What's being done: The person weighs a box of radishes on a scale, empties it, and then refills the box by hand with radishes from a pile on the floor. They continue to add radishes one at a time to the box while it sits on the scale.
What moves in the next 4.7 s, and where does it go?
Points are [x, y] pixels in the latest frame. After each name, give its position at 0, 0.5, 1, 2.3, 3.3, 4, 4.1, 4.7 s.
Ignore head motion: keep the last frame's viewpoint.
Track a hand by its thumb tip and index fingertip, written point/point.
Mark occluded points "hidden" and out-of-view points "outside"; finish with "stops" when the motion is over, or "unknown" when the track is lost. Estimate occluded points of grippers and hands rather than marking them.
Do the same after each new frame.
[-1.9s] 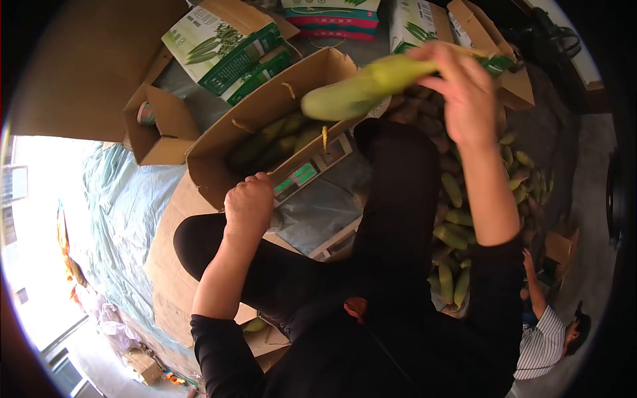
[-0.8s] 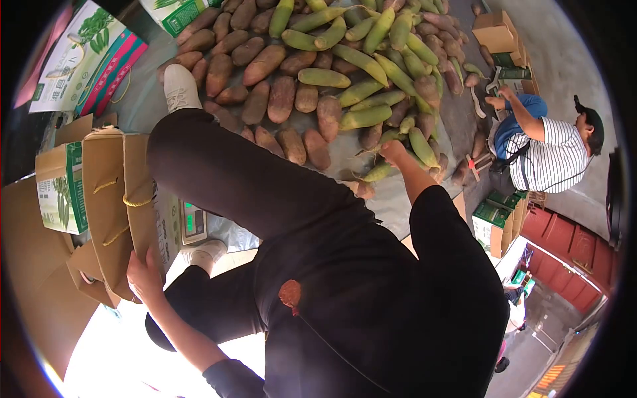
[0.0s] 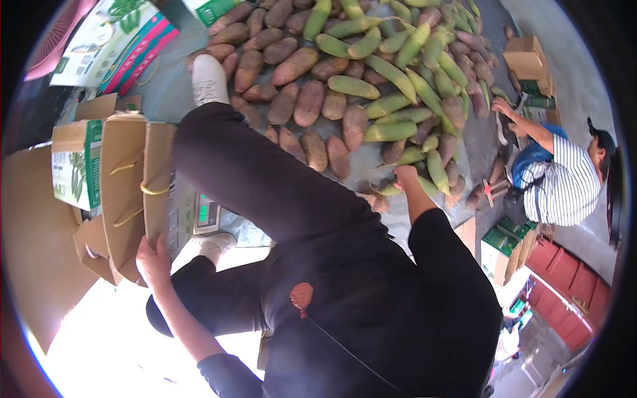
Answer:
green radish with thin root: [423, 185] [380, 136] [121, 134] hidden hidden hidden hidden hidden
green radish with long root: hidden hidden hidden [371, 185] [368, 165] [361, 130] [337, 105] [43, 208]
left hand: [159, 236]/[152, 235] [159, 240]/[152, 242] [160, 242]/[153, 244] [159, 239]/[152, 235] [158, 236]/[146, 233] [155, 246]/[147, 243] [154, 246]/[147, 243] [153, 250]/[147, 249]
right hand: [393, 171]/[394, 171] [378, 139]/[378, 143] [237, 47]/[241, 59] [339, 91]/[336, 95] [371, 183]/[384, 169] [369, 140]/[375, 120] [359, 124]/[366, 103] [63, 195]/[74, 153]

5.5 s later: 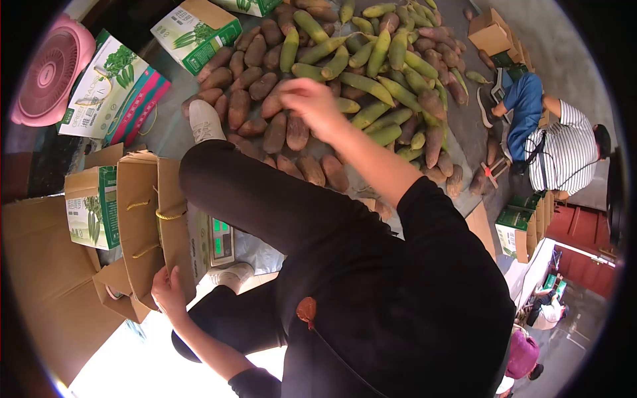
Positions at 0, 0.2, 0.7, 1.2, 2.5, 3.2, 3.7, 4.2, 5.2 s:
thick green radish: [383, 136] [383, 136] [383, 136] [378, 138] [355, 140] [206, 67] [121, 115] [305, 123] hidden
left hand: [176, 270]/[168, 267] [173, 266]/[167, 264] [159, 263]/[159, 262] [154, 266]/[157, 264] [156, 269]/[155, 263] [148, 274]/[148, 271] [146, 282]/[147, 276] [146, 284]/[149, 278] [135, 300]/[126, 298]
right hand: [285, 101]/[283, 93] [353, 123]/[353, 122] [383, 146]/[381, 139] [374, 143]/[366, 133] [364, 152]/[363, 129] [197, 102]/[192, 63] [120, 151]/[114, 104] [295, 128]/[305, 113] [226, 97]/[230, 94]

